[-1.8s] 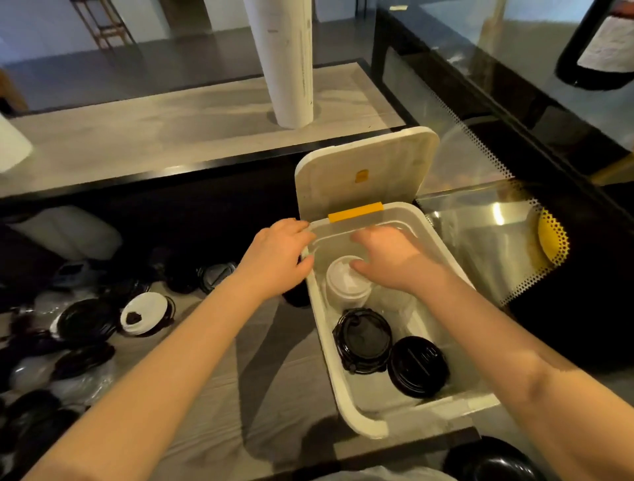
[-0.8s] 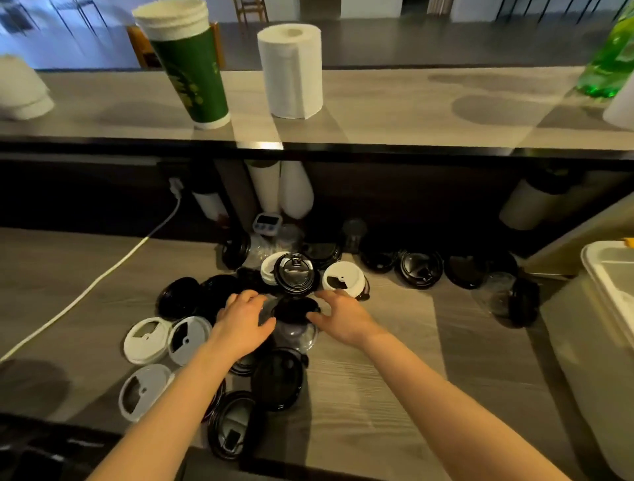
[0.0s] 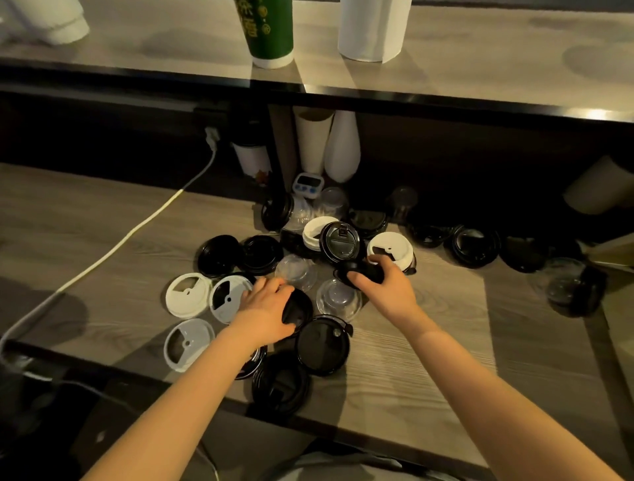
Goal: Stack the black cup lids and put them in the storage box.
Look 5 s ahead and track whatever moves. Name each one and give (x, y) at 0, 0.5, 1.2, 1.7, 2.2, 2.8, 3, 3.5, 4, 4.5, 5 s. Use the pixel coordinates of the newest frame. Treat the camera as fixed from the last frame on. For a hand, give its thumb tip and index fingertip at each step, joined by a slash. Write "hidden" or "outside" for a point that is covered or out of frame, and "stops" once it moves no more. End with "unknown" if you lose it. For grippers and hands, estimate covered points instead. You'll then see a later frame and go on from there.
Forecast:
black cup lid with sip tab: (292, 309) (287, 299) (333, 272) (565, 284) outside outside outside outside outside outside outside
black cup lid with stopper: (359, 273) (368, 280) (411, 278) outside outside outside outside outside stops
left hand: (296, 321)/(293, 281) (287, 304)/(287, 290) (332, 271)/(337, 257) (551, 272)/(560, 258) outside outside outside outside outside outside outside
right hand: (348, 272)/(364, 258) (359, 285)/(373, 259) (395, 293)/(422, 248) outside outside outside outside outside outside outside outside

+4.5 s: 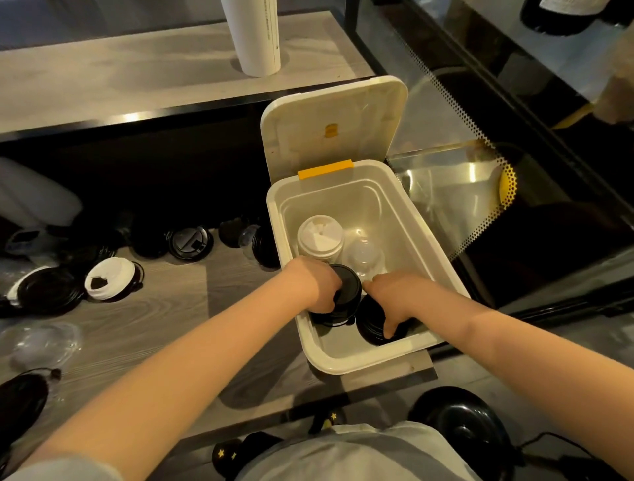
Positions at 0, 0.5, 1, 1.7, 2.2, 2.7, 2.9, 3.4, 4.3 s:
black cup lid with stopper: (18, 407) (18, 407) (18, 407) (18, 407) (12, 409) (1, 379) (6, 362) (43, 310) (380, 242)
black cup lid with sip tab: outside outside outside outside outside outside outside outside (255, 227)
left hand: (332, 295)/(329, 288) (339, 282)/(329, 275) (250, 240)/(246, 207) outside outside outside outside outside (253, 225)/(243, 223)
right hand: (388, 336)/(368, 296) (369, 318)/(369, 280) (303, 243)/(307, 214) (81, 357)/(88, 328) outside outside outside (4, 348)/(27, 280) (357, 261)/(379, 228)

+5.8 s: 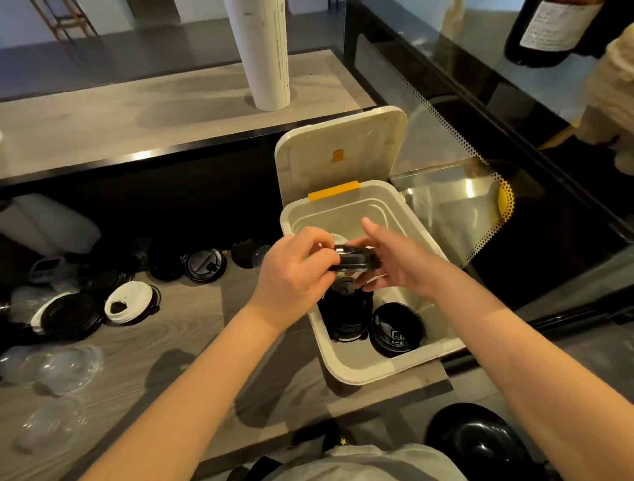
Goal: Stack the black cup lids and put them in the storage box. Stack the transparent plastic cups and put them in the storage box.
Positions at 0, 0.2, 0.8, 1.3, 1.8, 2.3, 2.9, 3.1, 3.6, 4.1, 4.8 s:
black cup lid with sip tab: (352, 259) (365, 264) (400, 325) (397, 328) stops
clear plastic cup: (52, 426) (52, 426) (52, 426) (52, 426) (52, 426) (52, 426) (52, 426) (55, 422) (49, 406) outside outside
clear plastic cup: (71, 369) (71, 369) (71, 369) (71, 369) (71, 369) (71, 369) (71, 369) (70, 371) (83, 355) (11, 374) (3, 391)
left hand: (334, 258)/(333, 254) (354, 281)/(348, 274) (351, 317)/(339, 307) (352, 315)/(338, 306) (308, 263)/(302, 241) (145, 316)/(138, 298) (39, 412)/(23, 382) (52, 448)/(36, 400) (51, 426)/(37, 396) outside outside
right hand: (356, 227)/(342, 253) (358, 254)/(351, 249) (392, 317)/(379, 301) (397, 304)/(386, 296) (347, 255)/(344, 231) (188, 292)/(184, 270) (60, 376)/(42, 340) (61, 390)/(46, 349) (50, 382)/(75, 334) outside outside

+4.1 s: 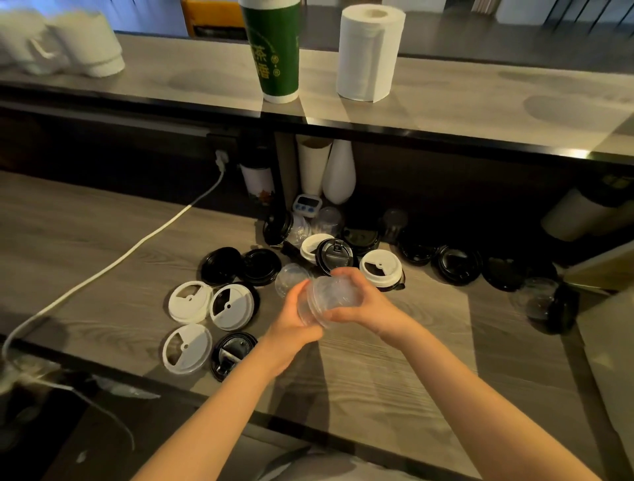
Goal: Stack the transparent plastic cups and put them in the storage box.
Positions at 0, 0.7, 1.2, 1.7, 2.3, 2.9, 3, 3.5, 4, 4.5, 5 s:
clear plastic cup: (317, 303) (290, 316) (259, 294) (273, 292) (393, 291) (605, 281) outside outside outside outside outside
clear plastic cup: (335, 299) (301, 303) (263, 290) (277, 287) (398, 290) (611, 279) outside outside outside outside outside
clear plastic cup: (292, 281) (292, 281) (295, 281) (324, 284) (412, 290) (622, 279) outside outside outside outside outside
left hand: (328, 332)/(318, 284) (281, 303)/(288, 296) (246, 283)/(243, 275) (257, 279)/(255, 270) (382, 268)/(384, 262) (589, 257)/(562, 232) (627, 259)/(603, 230) outside outside outside outside
right hand: (323, 317)/(328, 274) (298, 331)/(288, 275) (304, 283)/(278, 259) (314, 289)/(325, 261) (398, 311)/(415, 252) (605, 304)/outside outside outside outside outside outside

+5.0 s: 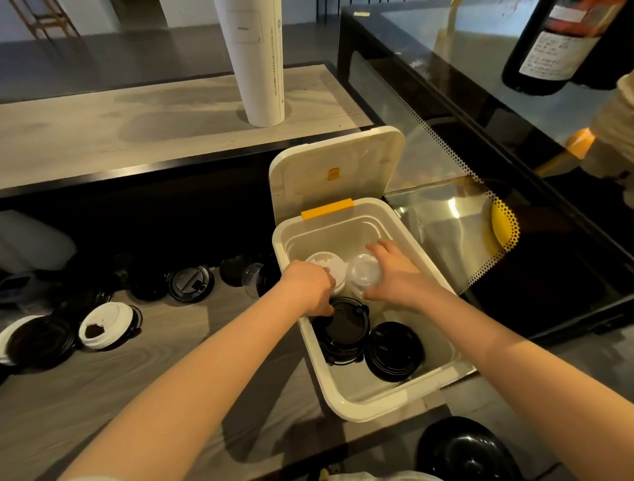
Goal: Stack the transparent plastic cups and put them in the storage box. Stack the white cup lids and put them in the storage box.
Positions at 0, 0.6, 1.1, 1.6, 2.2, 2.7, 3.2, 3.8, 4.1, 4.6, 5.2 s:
clear plastic cup: (364, 275) (363, 279) (361, 277) (362, 274) (345, 282) (326, 292) hidden hidden hidden hidden hidden
clear plastic cup: (365, 272) (363, 277) (361, 275) (362, 272) (346, 280) (327, 290) hidden hidden hidden hidden hidden
clear plastic cup: (366, 270) (363, 275) (361, 273) (362, 270) (346, 278) (328, 287) hidden hidden hidden hidden hidden
white cup lid: (17, 339) (17, 339) (17, 339) (17, 339) (17, 339) (17, 339) (17, 339) (22, 336) (6, 342) outside outside
white cup lid: (106, 324) (106, 324) (106, 324) (106, 324) (106, 324) (106, 324) (106, 324) (104, 330) (98, 323) outside outside
left hand: (335, 301)/(335, 275) (337, 302)/(337, 277) (336, 301)/(332, 278) (338, 284)/(330, 268) (238, 256)/(229, 228) (84, 337)/(77, 312) outside (23, 363)/(21, 310) (11, 366)/outside outside outside
right hand: (355, 293)/(364, 242) (363, 288)/(365, 264) (357, 282)/(359, 257) (352, 284)/(356, 247) (291, 244)/(293, 217) (140, 316)/(150, 292) (77, 342)/(102, 311) (78, 350)/(110, 299) (68, 343)/(107, 294) outside outside

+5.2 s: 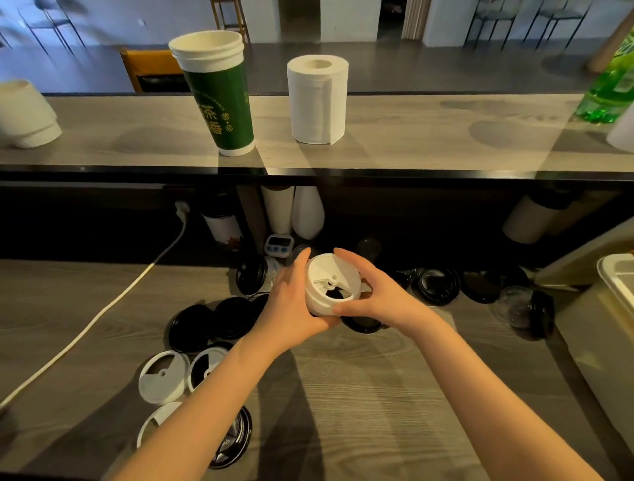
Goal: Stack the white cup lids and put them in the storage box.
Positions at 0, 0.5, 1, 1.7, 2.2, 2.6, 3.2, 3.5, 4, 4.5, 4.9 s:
white cup lid: (328, 291) (333, 299) (314, 331) (294, 347) (297, 340) (317, 337) (324, 355) (313, 368) (305, 368) (287, 371) (259, 379)
white cup lid: (333, 280) (336, 296) (314, 328) (295, 344) (297, 337) (316, 334) (324, 352) (314, 365) (305, 365) (288, 368) (261, 375)
white cup lid: (208, 369) (208, 369) (208, 369) (214, 366) (269, 342) (310, 336) (324, 353) (313, 366) (304, 366) (286, 369) (258, 377)
left hand: (343, 317)/(305, 243) (319, 297)/(322, 271) (298, 334)/(296, 304) (232, 381)/(188, 350) (285, 362)/(248, 308) (325, 362)/(296, 297) (306, 350)/(305, 329) (299, 369)/(293, 344) (291, 377)/(283, 348) (267, 383)/(258, 352) (183, 456)/(151, 402)
right hand: (330, 302)/(334, 249) (334, 317)/(330, 258) (322, 320)/(321, 305) (294, 342)/(302, 331) (291, 327)/(296, 325) (317, 316)/(310, 317) (332, 347)/(329, 333) (322, 359)/(321, 343) (314, 359)/(314, 346) (292, 365)/(300, 346) (265, 371)/(275, 357)

